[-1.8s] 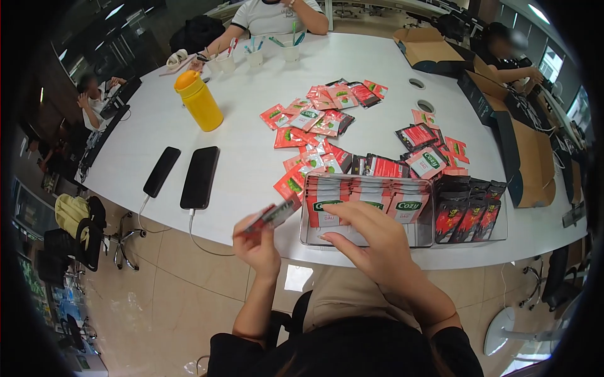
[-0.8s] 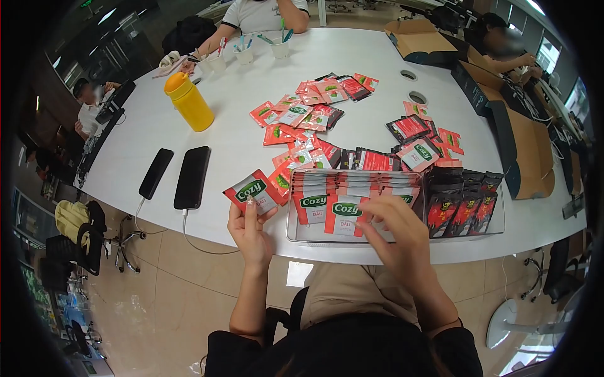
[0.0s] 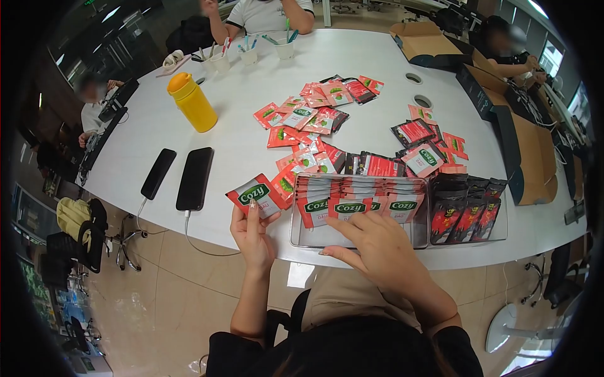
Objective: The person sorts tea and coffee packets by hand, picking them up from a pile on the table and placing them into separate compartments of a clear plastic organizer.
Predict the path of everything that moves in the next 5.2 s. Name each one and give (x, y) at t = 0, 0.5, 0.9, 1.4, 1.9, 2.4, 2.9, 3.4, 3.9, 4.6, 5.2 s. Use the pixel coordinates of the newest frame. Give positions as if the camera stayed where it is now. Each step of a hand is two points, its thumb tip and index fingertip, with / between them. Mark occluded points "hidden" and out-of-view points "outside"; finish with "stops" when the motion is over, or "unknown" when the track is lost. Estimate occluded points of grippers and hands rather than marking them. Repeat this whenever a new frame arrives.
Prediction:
red Cozy tea packet: (349, 212) (357, 209) (364, 212) (365, 211) (381, 231) (381, 231) (381, 231) (358, 231) (360, 230) (363, 216) (362, 214)
red Cozy tea packet: (256, 198) (256, 199) (257, 200) (251, 204) (354, 275) (399, 222) (400, 226) (402, 221) (400, 214) stops
right hand: (331, 253)/(337, 220) (340, 248)/(345, 209) (349, 250)/(359, 219) (355, 249)/(365, 221) (390, 274)/(390, 269) (413, 225)/(413, 210) (367, 263)/(385, 250) (364, 272)/(372, 242) (361, 275)/(366, 245) (359, 259)/(368, 229) (361, 259)/(366, 226)

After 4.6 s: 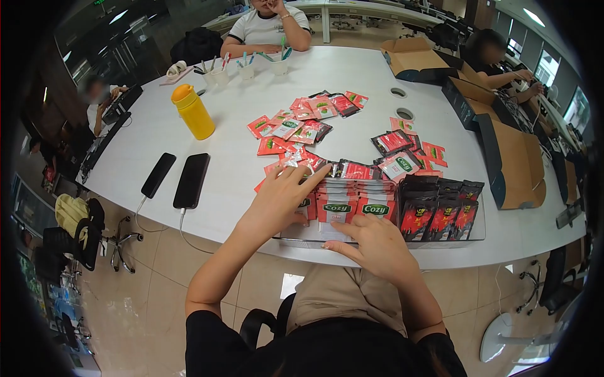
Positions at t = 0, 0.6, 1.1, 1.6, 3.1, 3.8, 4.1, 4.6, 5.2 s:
pink Cozy tea packet: (287, 128) (287, 128) (287, 128) (287, 128) (287, 128) (317, 127) (310, 134) (296, 149) (271, 178)
pink tea packet with strawberry picture: (323, 107) (323, 107) (323, 107) (323, 107) (323, 107) (323, 107) (325, 107) (324, 106) (285, 167)
left hand: (302, 220)/(328, 166) (307, 221)/(329, 164) (283, 148)/(286, 129) (272, 135)/(270, 124) (295, 154)/(291, 137) (321, 133)/(318, 121) (325, 102)/(329, 94) (325, 110)/(328, 100) (290, 170)/(296, 141)
right hand: (328, 249)/(340, 225) (331, 249)/(337, 221) (336, 251)/(343, 226) (494, 216)/(497, 206) (497, 215)/(496, 207) (498, 213)/(494, 207) (497, 214)/(494, 208) (497, 214)/(494, 208) (512, 233)/(508, 223)

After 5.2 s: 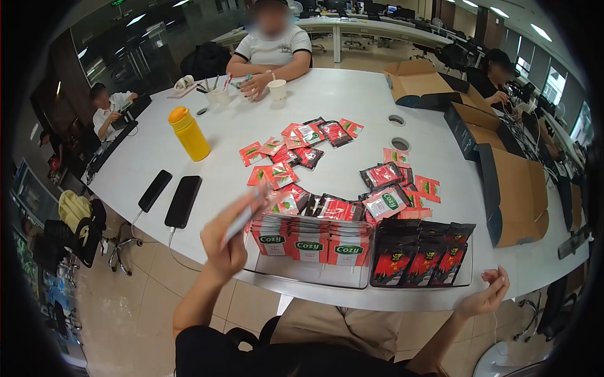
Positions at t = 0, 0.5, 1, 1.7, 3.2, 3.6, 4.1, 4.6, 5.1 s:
pink Cozy tea packet: (247, 215) (322, 330) (352, 278) (275, 254) (273, 245) stops
pink Cozy tea packet: (251, 209) (324, 329) (230, 255) (232, 215) (298, 291) (325, 270) (345, 254) stops
pink tea packet with strawberry picture: (255, 205) (315, 335) (227, 254) (241, 226) (276, 287) (282, 268) (305, 250) stops
left hand: (248, 216)/(253, 189) (308, 336)/(327, 320) (205, 268)/(216, 251) (212, 220)/(225, 212) (276, 291)/(274, 275) (268, 273)/(263, 260) (297, 264)/(298, 239) (293, 259)/(309, 223) (272, 255)/(299, 210)
right hand: (501, 279)/(499, 268) (324, 332)/(322, 319) (346, 288)/(350, 278) (277, 262)/(278, 253) (295, 284)/(297, 279) (332, 277)/(334, 264) (344, 263)/(344, 251) (297, 290)/(315, 272) (298, 287)/(311, 267)

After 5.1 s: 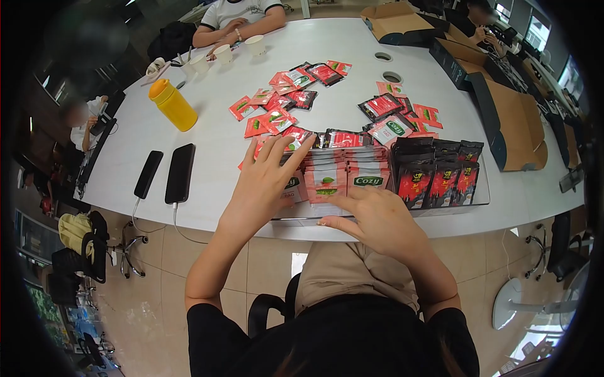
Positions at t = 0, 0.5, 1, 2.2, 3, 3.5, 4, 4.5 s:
black and red G7 coffee packet: hidden hidden hidden hidden (358, 137) (339, 107) (393, 175) (429, 246)
black and red G7 coffee packet: hidden hidden hidden hidden (340, 140) (329, 112) (360, 161) (391, 239)
black and red G7 coffee packet: hidden (294, 125) (294, 125) (303, 122) (321, 142) (321, 114) (317, 130) (361, 201)
black coffee packet with red back: (345, 139) (345, 139) (345, 139) (345, 139) (360, 141) (340, 136) stops
left hand: (289, 198)/(312, 139) (278, 278)/(295, 307) (242, 269)/(279, 333) (305, 127)/(305, 119) (341, 152)/(349, 132) (323, 126)/(317, 104) (355, 155)/(357, 164) (389, 252)/(403, 244)
right hand: (327, 224)/(334, 201) (338, 229)/(342, 202) (494, 204)/(496, 184) (505, 194)/(497, 177) (503, 191)/(494, 177) (502, 189)/(493, 176) (484, 210)/(483, 189) (413, 255)/(418, 185)

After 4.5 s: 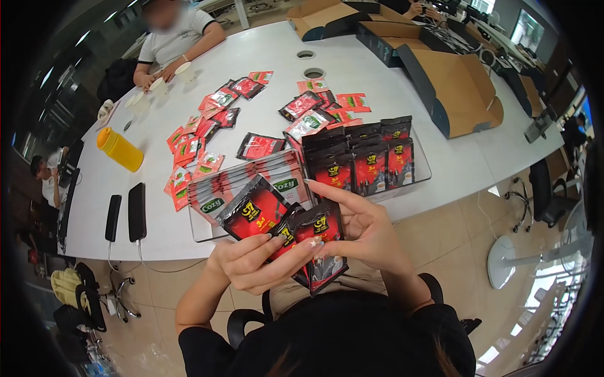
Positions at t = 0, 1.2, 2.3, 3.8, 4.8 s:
black and red G7 coffee packet: (321, 247) (391, 154) (371, 157) hidden hidden
black and red G7 coffee packet: (294, 243) (317, 232) (305, 237) (390, 160) (385, 160)
black and red G7 coffee packet: (255, 212) (276, 210) (285, 211) (293, 220) (337, 211)
left hand: (296, 256)/(308, 246) (309, 234)/(322, 228) (310, 238)/(321, 231) (305, 239)/(308, 240) (329, 295)/(332, 272)
right hand: (321, 255)/(317, 182) (402, 178)/(377, 107) (320, 249)/(308, 191) (403, 174)/(385, 114) (350, 214)/(346, 153)

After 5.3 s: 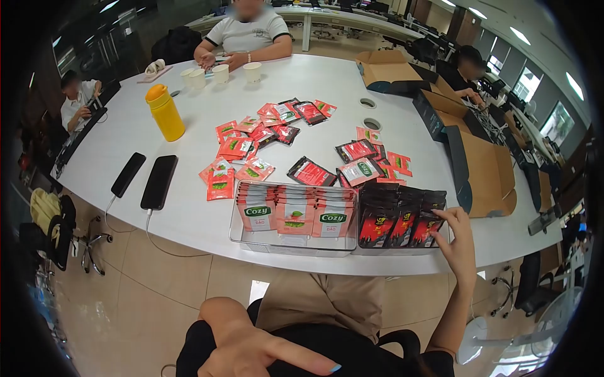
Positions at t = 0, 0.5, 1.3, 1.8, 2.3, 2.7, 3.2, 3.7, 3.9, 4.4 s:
small bunch of red tea packets: (221, 181) (221, 181) (221, 181) (221, 181) (221, 181) (221, 181) (227, 182) (217, 166) (213, 159) (209, 149)
right hand: (437, 238)/(439, 208) (426, 245)/(424, 180) (427, 227)/(437, 189) (405, 253)/(400, 234) (440, 232)/(438, 222) (471, 236)/(462, 223) (469, 233)/(458, 222) stops

